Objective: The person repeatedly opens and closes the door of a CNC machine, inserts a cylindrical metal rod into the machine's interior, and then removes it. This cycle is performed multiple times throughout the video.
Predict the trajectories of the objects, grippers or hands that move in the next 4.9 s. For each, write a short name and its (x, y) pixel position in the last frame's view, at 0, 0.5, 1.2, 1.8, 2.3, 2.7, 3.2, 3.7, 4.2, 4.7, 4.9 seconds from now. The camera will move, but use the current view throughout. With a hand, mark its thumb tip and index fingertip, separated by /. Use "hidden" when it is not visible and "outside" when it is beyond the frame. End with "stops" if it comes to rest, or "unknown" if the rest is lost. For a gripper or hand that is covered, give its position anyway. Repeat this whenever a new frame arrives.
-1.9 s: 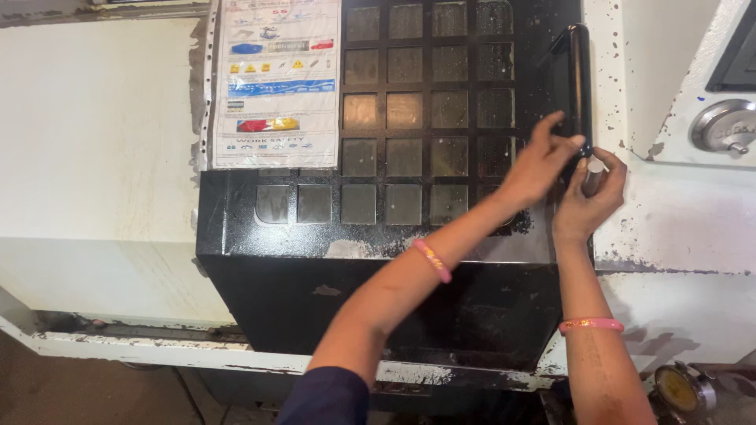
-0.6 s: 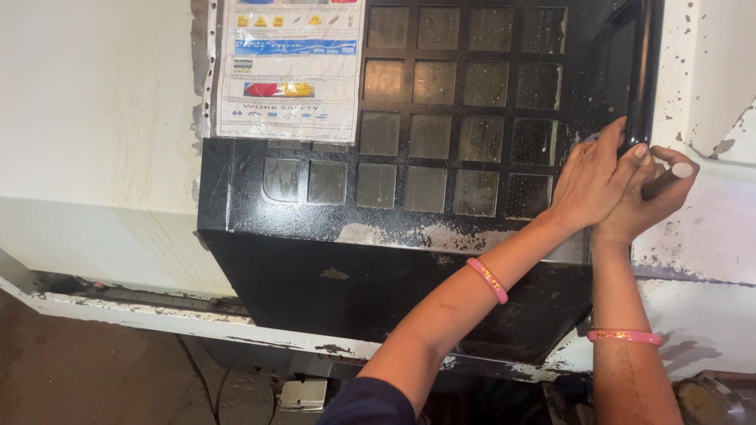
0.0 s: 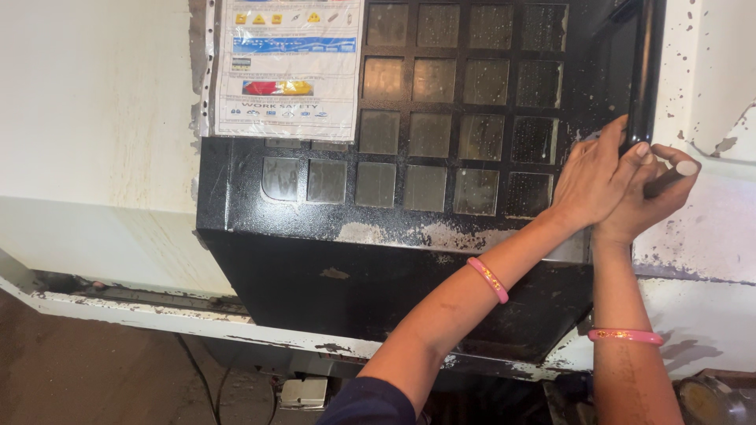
black sliding machine door with grid window: (404, 161) (404, 161) (404, 161) (404, 161) (404, 161) (404, 161) (412, 160) (402, 161) (393, 165) (391, 151) (363, 154)
dark steel rod: (669, 179) (669, 180) (670, 181) (673, 181) (674, 178) (676, 179) (696, 194) (605, 357) (558, 359) (580, 404) (596, 406)
left hand: (643, 146)/(624, 118) (644, 146)/(621, 116) (645, 147)/(622, 119) (646, 145)/(627, 119) (646, 143)/(628, 116) (645, 144)/(627, 117) (652, 148)/(630, 121) (651, 153)/(619, 126) (643, 160)/(611, 128) (630, 152)/(601, 124) (592, 148)/(564, 124)
right hand: (647, 153)/(652, 160) (650, 154)/(653, 159) (650, 151)/(653, 161) (652, 157)/(657, 158) (649, 151)/(662, 153) (652, 153)/(666, 154) (668, 162)/(667, 163) (586, 344)/(580, 341) (543, 359)/(545, 358) (565, 401)/(576, 394) (582, 405)/(586, 399)

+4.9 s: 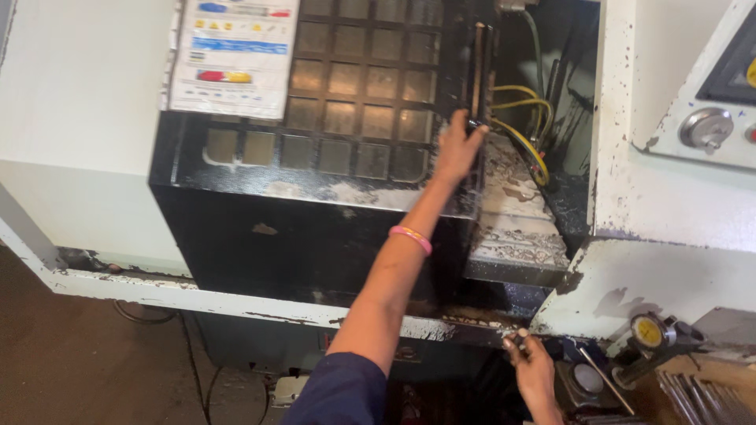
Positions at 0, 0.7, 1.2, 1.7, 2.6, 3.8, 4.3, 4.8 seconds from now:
black sliding machine door with grid window: (319, 137) (253, 137) (256, 150) (275, 169) (270, 156) stops
dark steel rod: (519, 345) (508, 345) (498, 235) (450, 202) (425, 155) (423, 145) stops
steel rod with shiny machined end: hidden hidden hidden hidden (416, 144) (420, 156) (422, 168) (418, 178)
left hand: (486, 127)/(468, 111) (410, 128)/(391, 114) (400, 137)/(379, 122) (400, 171)/(383, 162) (385, 177)/(373, 168) (372, 176)/(359, 167) stops
right hand: (507, 344)/(512, 340) (512, 338)/(504, 336) (507, 223)/(492, 227) (457, 177)/(451, 181) (426, 136)/(425, 141) (443, 129)/(426, 134) (424, 135)/(441, 134) (408, 147)/(430, 135)

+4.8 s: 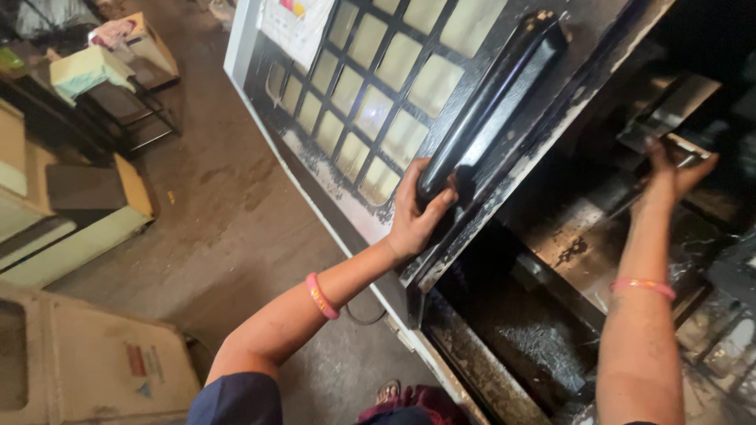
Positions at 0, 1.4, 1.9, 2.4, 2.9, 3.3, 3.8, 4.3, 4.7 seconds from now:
black sliding machine door with grid window: (337, 122) (337, 122) (337, 122) (337, 122) (337, 122) (337, 122) (337, 122) (349, 104) (349, 108)
dark steel rod: (688, 146) (718, 138) (737, 130) (703, 116) (656, 85) (640, 87) (707, 153) (707, 153) hidden
steel rod with shiny machined end: (632, 201) (619, 195) (613, 191) (622, 200) (661, 180) (673, 179) (672, 238) outside outside
left hand: (452, 193)/(446, 171) (440, 196)/(433, 171) (445, 196)/(437, 172) (438, 213)/(431, 189) (430, 233)/(419, 209) (446, 251)/(431, 223) (503, 235)/(494, 206) (507, 179)/(494, 149) (527, 189)/(521, 148)
right hand: (647, 146)/(723, 139) (640, 145)/(717, 150) (632, 144)/(698, 156) (649, 155)/(679, 156) (652, 151)/(668, 150) (660, 152)/(673, 151) (707, 189)/(706, 196) outside outside

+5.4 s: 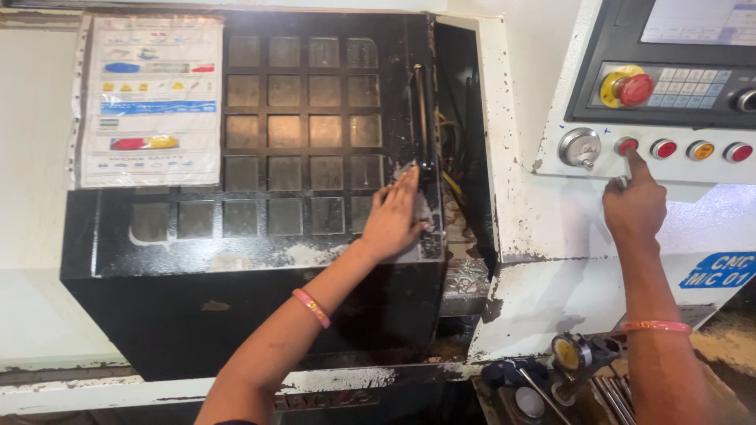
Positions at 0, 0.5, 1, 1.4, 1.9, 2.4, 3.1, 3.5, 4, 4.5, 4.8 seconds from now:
black sliding machine door with grid window: (262, 196) (281, 195) (283, 224) stops
steel rod with shiny machined end: (619, 189) (628, 205) outside outside outside outside (532, 424) (516, 382) stops
left hand: (426, 225)/(412, 169) (449, 225)/(438, 163) (429, 261)/(430, 216) (363, 281)/(358, 242) (330, 267)/(314, 233) (332, 266)/(316, 231) (330, 256)/(314, 223) stops
right hand: (612, 182)/(630, 151) (608, 196)/(616, 178) outside outside outside outside outside/(531, 423) (505, 380)/(510, 371) (508, 384)/(513, 371) (511, 390)/(513, 376) (512, 390)/(514, 376)

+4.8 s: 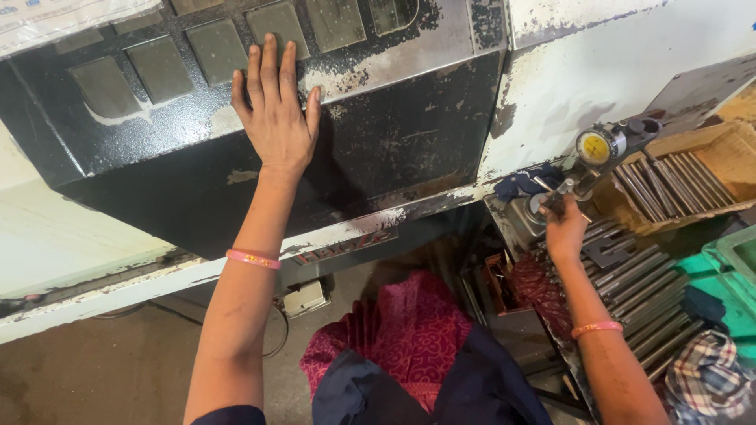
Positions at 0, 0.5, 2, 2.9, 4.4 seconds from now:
steel rod with shiny machined end: (556, 201) (561, 196) (562, 193) (583, 221) (534, 245)
small black snap gauge: (608, 249) (608, 249) (608, 249) hidden (490, 215)
left hand: (318, 87)/(288, 44) (318, 87)/(288, 44) (315, 86)/(285, 44) (315, 86)/(285, 43) (472, 200)/(499, 194)
right hand: (547, 210)/(550, 195) (550, 205)/(557, 190) (551, 200)/(561, 190) (569, 235)/(581, 226) (525, 243)/(516, 237)

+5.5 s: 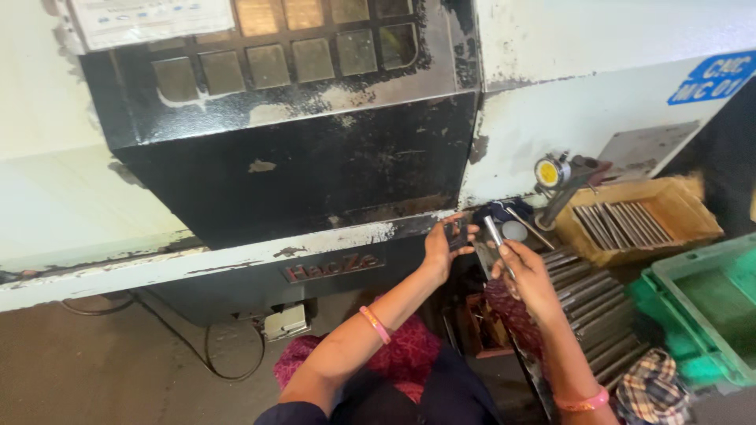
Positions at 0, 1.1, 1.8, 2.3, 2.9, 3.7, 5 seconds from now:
steel rod with shiny machined end: (501, 249) (483, 250) (553, 276) (651, 217) stops
small black snap gauge: (457, 234) (461, 227) (442, 264) (448, 288) (433, 294) (430, 301) (427, 300)
left hand: (441, 220)/(462, 216) (452, 218)/(463, 201) (430, 243)/(446, 246) (439, 260)/(461, 271) (426, 265)/(448, 275) (423, 271)/(444, 281) (420, 271)/(441, 282)
right hand: (505, 250)/(492, 246) (485, 257)/(476, 248) (549, 279)/(552, 277) (643, 228)/(649, 222) (655, 198)/(661, 200) (598, 218)/(614, 209) (592, 221)/(605, 214)

